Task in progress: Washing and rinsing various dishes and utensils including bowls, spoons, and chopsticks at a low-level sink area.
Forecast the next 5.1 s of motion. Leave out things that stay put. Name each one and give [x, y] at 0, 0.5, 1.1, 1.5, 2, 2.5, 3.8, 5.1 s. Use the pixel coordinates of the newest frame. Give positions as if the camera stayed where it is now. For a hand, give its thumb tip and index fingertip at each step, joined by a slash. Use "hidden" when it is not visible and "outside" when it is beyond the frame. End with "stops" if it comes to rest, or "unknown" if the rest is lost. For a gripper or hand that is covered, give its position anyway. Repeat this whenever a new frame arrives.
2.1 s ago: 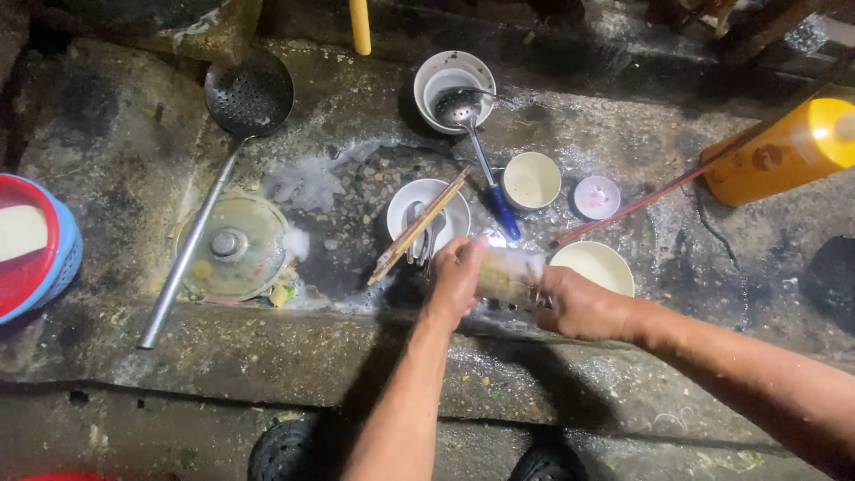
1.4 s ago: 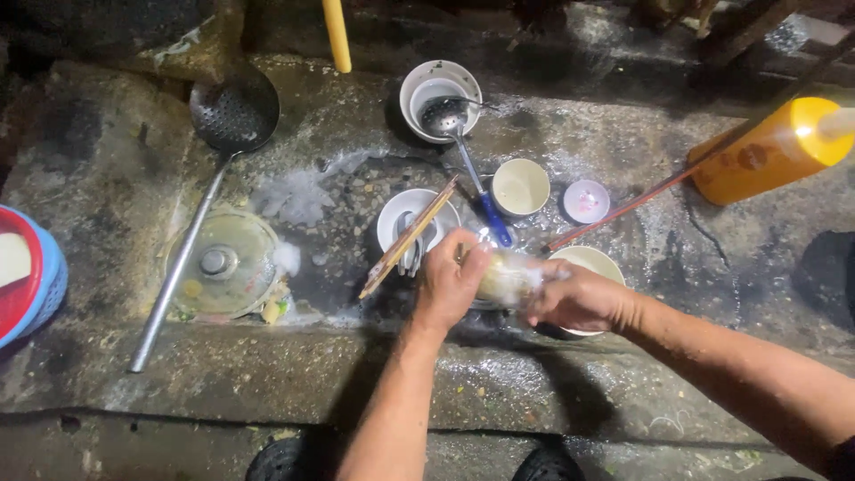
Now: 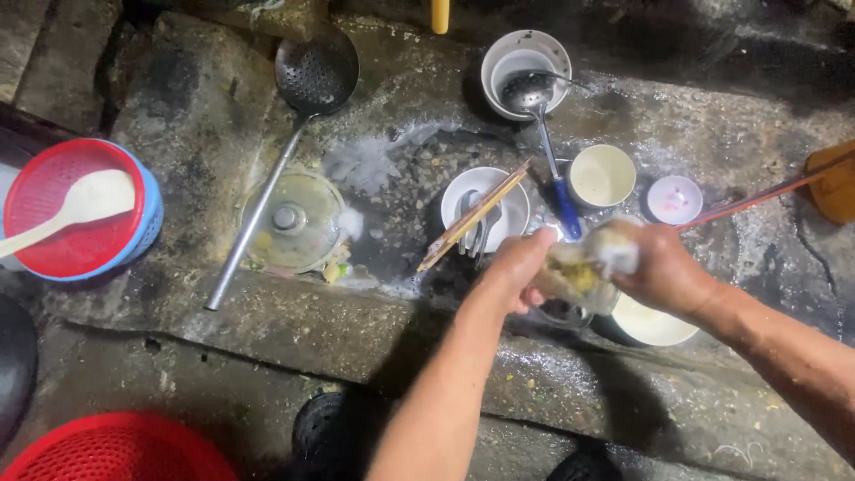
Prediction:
clear glass mug: [572, 278] [565, 291] [570, 295] [556, 291] [550, 283] [551, 276] [531, 226] [393, 191]
yellow dishcloth: [594, 262] [587, 277] [586, 281] [582, 283] [574, 258] [575, 266] [603, 230] [610, 187]
left hand: [557, 233]/[552, 253] [550, 246]/[552, 268] [553, 265]/[535, 280] [537, 258]/[527, 272] [529, 261]/[539, 260] [525, 243]/[527, 243] [505, 177]/[533, 183] [379, 214]/[371, 197]
right hand: [591, 274]/[591, 235] [591, 290]/[583, 262] [584, 291]/[575, 267] [578, 285]/[582, 279] [570, 247]/[567, 243] [571, 264]/[563, 242] [589, 213]/[594, 214] [592, 222]/[608, 216]

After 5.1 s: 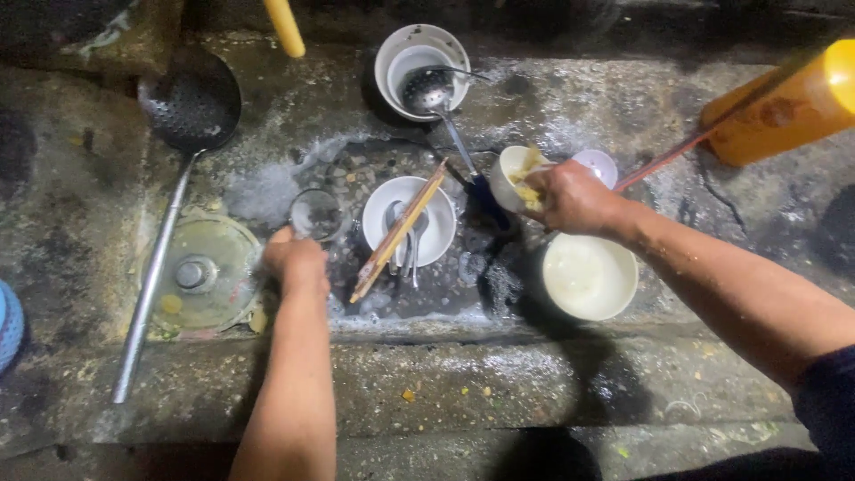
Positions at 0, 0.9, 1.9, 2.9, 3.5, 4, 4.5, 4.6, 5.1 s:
yellow dishcloth: [530, 180] [504, 280] [505, 276] [494, 226] [512, 201] [518, 230] [602, 148] [599, 147] [580, 180]
small cream cup: [516, 178] [491, 280] [500, 274] [473, 237] [474, 227] [443, 222] [488, 290] [481, 292] [456, 300]
small white dish with pink pattern: [596, 168] [596, 168] [596, 168] [596, 168] [596, 168] [596, 168] [591, 178] [584, 182] [560, 212]
left hand: [304, 247]/[292, 230] [469, 242]/[496, 246] [501, 250]/[486, 239] [479, 250]/[479, 232] [498, 235]/[498, 229] [443, 248]/[441, 243] [470, 306]/[455, 293] [464, 310]/[443, 291] [485, 292]/[462, 298]
right hand: [520, 218]/[534, 209] [510, 300]/[488, 258] [499, 284]/[492, 280] [504, 224]/[501, 192] [518, 199]/[514, 189] [518, 220]/[520, 217] [587, 186]/[602, 148] [587, 181]/[600, 154] [562, 212]/[574, 196]

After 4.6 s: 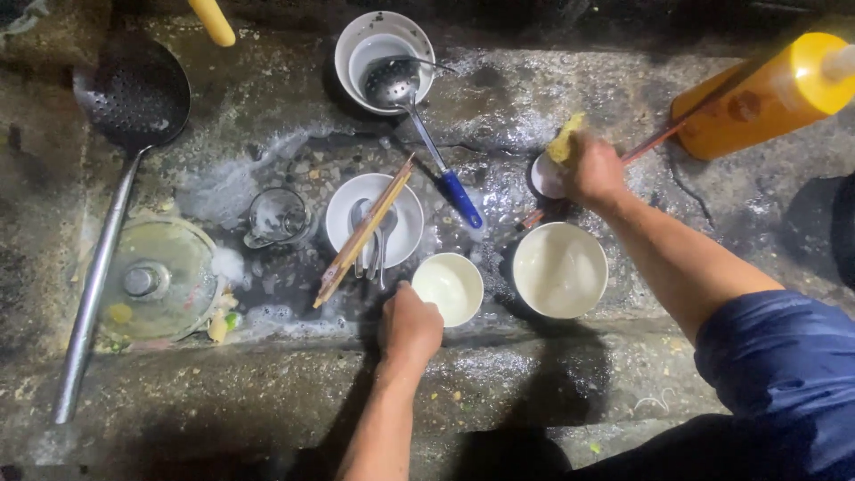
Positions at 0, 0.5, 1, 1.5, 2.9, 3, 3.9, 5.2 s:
yellow dishcloth: [565, 139] [542, 174] [440, 236] [422, 254] [429, 168] [439, 145] [430, 62] [446, 234]
small cream cup: [446, 290] [414, 303] stops
small white dish with pink pattern: [550, 175] [522, 207] [440, 259] [427, 260] [411, 291] [411, 294] [413, 302] [413, 302]
metal spoon: [427, 63] [427, 63] [427, 63] [427, 63] [427, 63] [427, 63] [418, 52] [431, 252]
left hand: [425, 311]/[406, 291] [442, 293]/[421, 299] [407, 221]/[443, 215] [392, 232]/[422, 226] [420, 298]/[415, 293] [421, 299]/[420, 297] [391, 292]/[390, 282] [419, 212]/[459, 252]
right hand: [554, 174]/[567, 146] [525, 207]/[537, 190] [448, 269]/[453, 244] [427, 288]/[423, 264] [422, 175]/[426, 157] [432, 148]/[433, 136] [416, 77]/[445, 56] [438, 257]/[424, 217]

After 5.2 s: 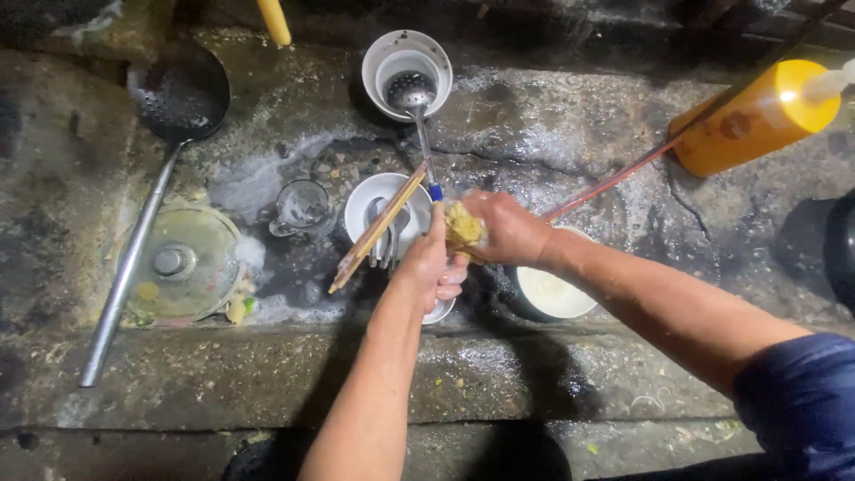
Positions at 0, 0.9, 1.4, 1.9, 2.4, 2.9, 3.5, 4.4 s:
yellow dishcloth: [462, 226] [477, 183] [456, 209] [435, 253] [496, 231] [520, 216] [582, 172] [724, 94]
blue-handled slotted ladle: [425, 147] [425, 147] [425, 147] [425, 147] [425, 147] [428, 156] [488, 133] [591, 157]
metal spoon: [448, 240] [468, 232] [426, 232] [384, 232] [373, 186] [398, 247] stops
left hand: [439, 203]/[473, 243] [469, 233]/[470, 248] [432, 202]/[446, 205] [412, 227]/[396, 212] [373, 197]/[376, 186] [426, 132]/[414, 129] [478, 80]/[485, 96] [618, 171]/[599, 153]
right hand: [454, 246]/[443, 210] [460, 195]/[468, 193] [444, 224]/[449, 213] [446, 272]/[444, 245] [491, 250]/[493, 231] [514, 235]/[517, 219] [559, 188]/[573, 166] [672, 65]/[709, 82]

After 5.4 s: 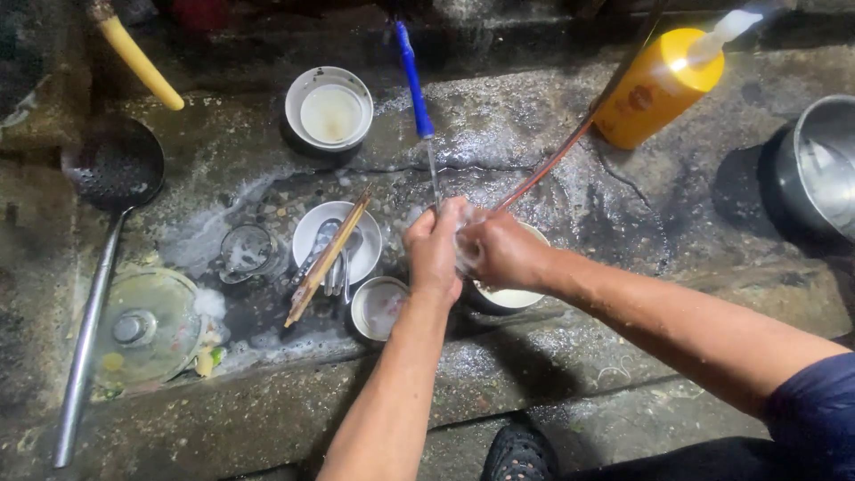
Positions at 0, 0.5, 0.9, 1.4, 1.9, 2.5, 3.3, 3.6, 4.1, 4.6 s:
yellow dishcloth: [469, 246] [452, 245] [464, 211] [478, 217] [488, 185] [485, 168] [448, 244] [455, 274] [501, 244] [493, 270]
blue-handled slotted ladle: [432, 160] [409, 164] [389, 166] [409, 166] [458, 202] [464, 201] [398, 189] [381, 204] [417, 215] [395, 236]
left hand: [454, 202]/[456, 204] [439, 203]/[443, 212] [430, 201]/[435, 215] [422, 208]/[426, 217] [455, 257]/[450, 264] [462, 245]/[455, 254] [398, 137]/[410, 161] [371, 147]/[391, 179] [383, 176]/[397, 200] [392, 237]/[382, 232]
right hand: [465, 261]/[471, 256] [447, 250]/[451, 252] [452, 240]/[452, 219] [457, 232]/[461, 236] [470, 179]/[479, 182] [447, 168]/[458, 169] [440, 273]/[447, 260] [454, 301]/[460, 284] [506, 261]/[501, 241] [508, 297]/[500, 266]

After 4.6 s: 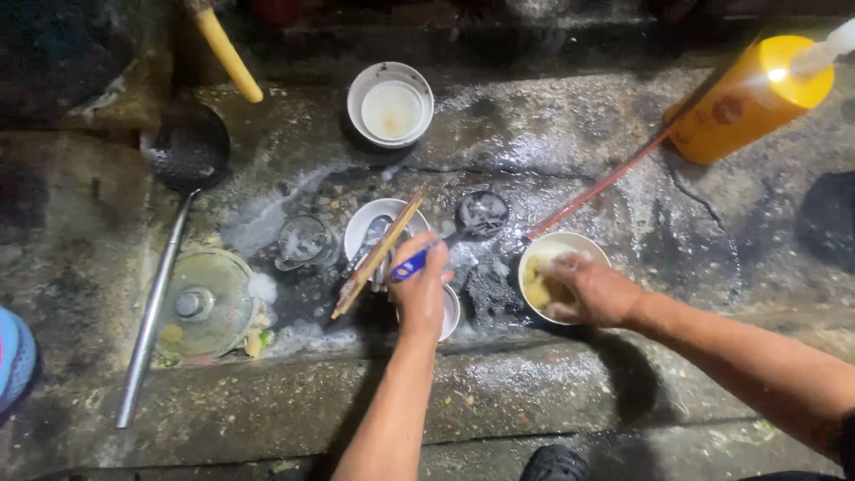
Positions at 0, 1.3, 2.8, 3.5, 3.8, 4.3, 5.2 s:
yellow dishcloth: [540, 282] [536, 279] [502, 231] [508, 214] [504, 200] [500, 199] [485, 195]
blue-handled slotted ladle: [448, 240] [473, 220] stops
small white bowl: [391, 110] [396, 98] [503, 255] [495, 226] [492, 205] [464, 219] [500, 245]
left hand: [443, 241]/[432, 234] [368, 95]/[365, 85] [488, 209]/[483, 225] [488, 218]/[482, 199] [483, 212]/[477, 184] [462, 228]/[443, 213] [499, 233]/[513, 233]
right hand: [553, 312]/[547, 278] [552, 300]/[535, 275] [500, 276]/[493, 262] [494, 224]/[509, 218] [482, 217]/[499, 208] [480, 204]/[494, 187] [491, 191]/[488, 176]

